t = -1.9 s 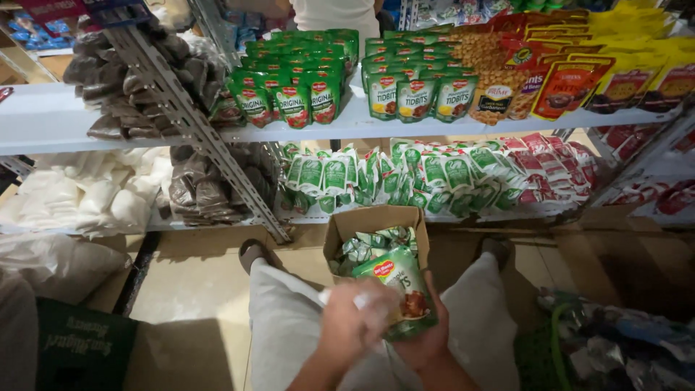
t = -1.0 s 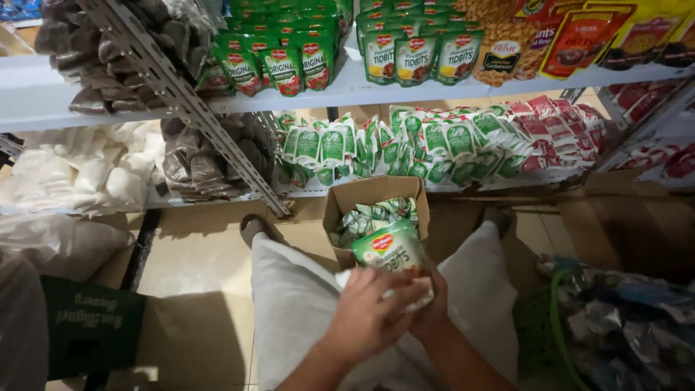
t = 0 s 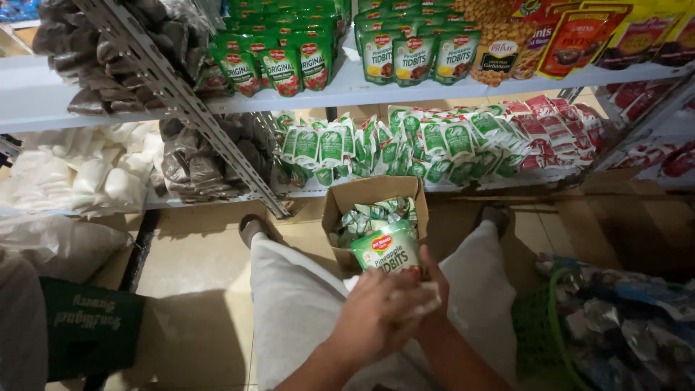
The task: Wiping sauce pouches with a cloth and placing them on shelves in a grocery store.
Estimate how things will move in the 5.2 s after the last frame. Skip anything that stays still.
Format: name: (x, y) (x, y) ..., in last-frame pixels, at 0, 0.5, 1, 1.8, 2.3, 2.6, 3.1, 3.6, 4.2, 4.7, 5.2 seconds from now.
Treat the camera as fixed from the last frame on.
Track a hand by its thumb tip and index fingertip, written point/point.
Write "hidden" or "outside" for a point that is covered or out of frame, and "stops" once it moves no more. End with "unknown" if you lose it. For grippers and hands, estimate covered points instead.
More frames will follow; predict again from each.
white wiping cloth: (410, 298) (380, 292) (363, 260) (398, 295) (393, 281) (361, 274) (366, 290) (367, 260) (358, 249) (362, 251) (369, 255)
green pineapple tidbits pouch: (391, 262) (396, 262) (397, 266) (386, 263) (375, 256) (384, 266) (396, 243) (401, 250) (399, 258) (396, 260) (402, 258)
left hand: (412, 314)/(425, 291) (393, 298)/(399, 277) (377, 266)/(377, 245) (402, 307)/(418, 286) (407, 288)/(405, 266) (375, 274)/(368, 261) (366, 258)/(374, 251) (381, 267)/(377, 248) (368, 247)/(366, 229) (376, 258)/(375, 238) (385, 262)/(387, 243)
right hand: (423, 254)/(391, 253) (426, 252)/(388, 250) (422, 249)/(388, 240) (409, 254)/(383, 250) (405, 255)/(381, 253) (398, 254)/(397, 232) (431, 241)/(405, 232) (432, 244)/(401, 236) (434, 245)/(400, 238) (424, 250)/(399, 246) (429, 248)/(401, 244)

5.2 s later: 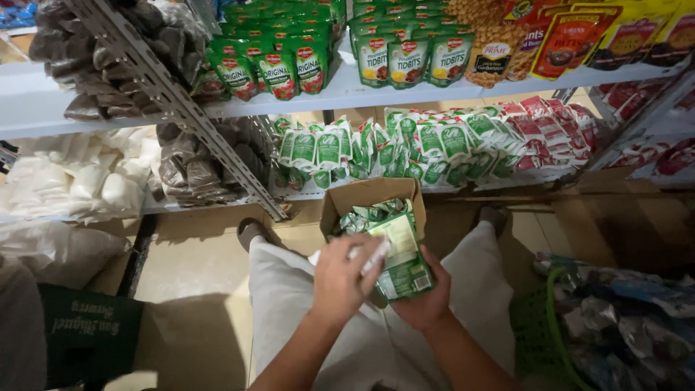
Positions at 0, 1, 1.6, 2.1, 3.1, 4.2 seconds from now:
white wiping cloth: (367, 255) (365, 249) (367, 246) (366, 252) (374, 242) (346, 282)
green pineapple tidbits pouch: (400, 257) (396, 260) (391, 268) (389, 265) (392, 267) (372, 248)
left hand: (383, 262)/(385, 242) (374, 257)/(373, 233) (382, 257)/(384, 235) (391, 270)/(399, 255) (386, 253)/(384, 233) (356, 267)/(357, 249)
right hand: (427, 247)/(399, 243) (424, 245)/(395, 240) (414, 249)/(384, 250) (406, 254)/(383, 257) (412, 258)/(391, 250) (392, 236)/(408, 215)

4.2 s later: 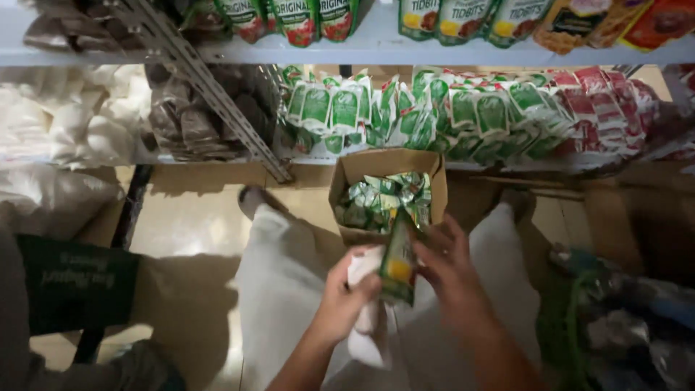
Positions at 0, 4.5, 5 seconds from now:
white wiping cloth: (366, 299) (380, 259) (378, 256)
left hand: (380, 283)/(381, 259) (383, 238)/(386, 237) (382, 232)/(385, 233)

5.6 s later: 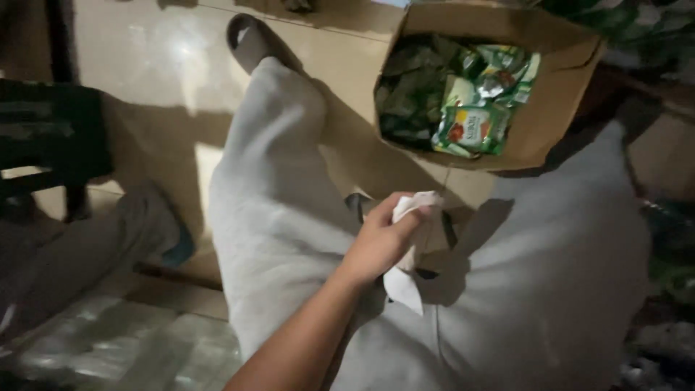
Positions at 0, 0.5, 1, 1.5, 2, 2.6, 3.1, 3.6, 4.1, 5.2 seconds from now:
white wiping cloth: (409, 241) (403, 234) (404, 215) (474, 311) outside outside outside outside outside outside
green pineapple tidbits pouch: (471, 129) (473, 137) (473, 121) (481, 231) (497, 344) outside outside outside outside outside
left hand: (428, 209)/(431, 206) (411, 206)/(417, 203) (410, 189)/(416, 187) (483, 302)/(490, 273) outside outside outside unknown
right hand: (633, 108)/(613, 96) (460, 109)/(477, 119) (487, 133)/(485, 122) (549, 245)/(495, 232) (532, 320)/(497, 294) outside outside outside outside outside

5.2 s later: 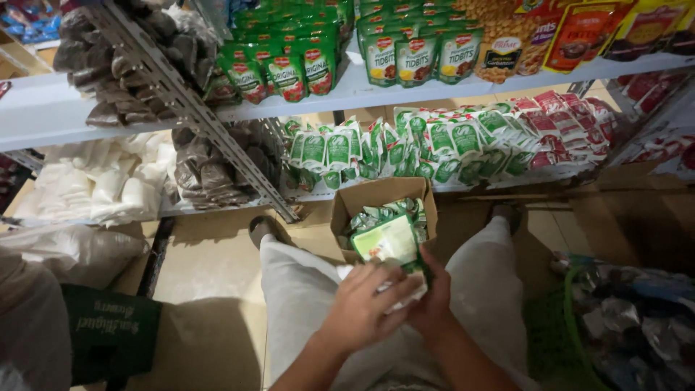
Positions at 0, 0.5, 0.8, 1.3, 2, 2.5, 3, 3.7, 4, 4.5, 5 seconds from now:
white wiping cloth: (396, 290) (398, 271) (370, 226) (388, 258) (370, 236) (400, 281) (397, 275) (389, 288) (362, 240) (376, 264) (377, 272)
left hand: (409, 298)/(416, 275) (408, 282)/(416, 264) (385, 233)/(383, 216) (403, 264)/(406, 250) (385, 240)/(385, 225) (406, 295)/(420, 272) (412, 281)/(416, 264) (398, 294)/(407, 271) (372, 244)/(373, 226) (388, 269)/(399, 252) (387, 277)/(392, 253)
right hand: (424, 247)/(389, 247) (379, 285)/(384, 259) (385, 272)/(381, 251) (381, 272)/(381, 253) (388, 262)/(380, 250) (406, 251)/(382, 250) (422, 235)/(398, 244) (439, 235)/(398, 231) (428, 234)/(393, 228) (420, 236)/(384, 242) (424, 236)/(390, 240)

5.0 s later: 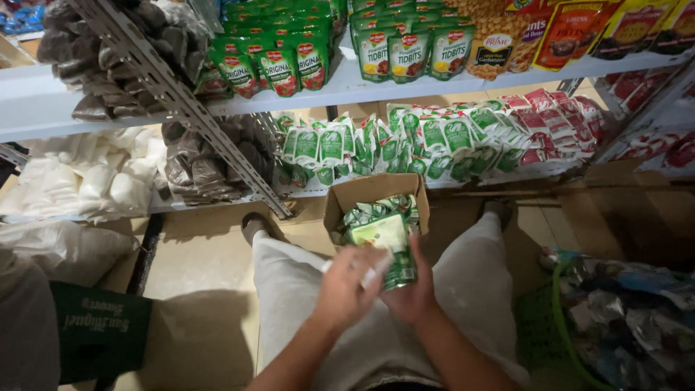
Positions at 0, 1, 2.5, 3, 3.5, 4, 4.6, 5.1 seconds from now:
white wiping cloth: (369, 272) (364, 246) (361, 233) (367, 270) (353, 267) (374, 266) (368, 260) (356, 248)
green pineapple tidbits pouch: (386, 251) (377, 264) (383, 258) (385, 256) (392, 244) (390, 248) (391, 257) (388, 260)
left hand: (379, 277)/(383, 252) (376, 257)/(382, 239) (380, 239)/(379, 223) (384, 268)/(372, 248) (359, 254)/(355, 245) (384, 273)/(385, 251) (377, 266)/(378, 249) (368, 251)/(365, 235)
right hand: (416, 236)/(382, 240) (383, 261)/(372, 247) (379, 276)/(377, 254) (393, 244)/(391, 230) (416, 239)/(394, 233) (415, 238)/(391, 237) (407, 240)/(382, 243) (406, 242)/(381, 239)

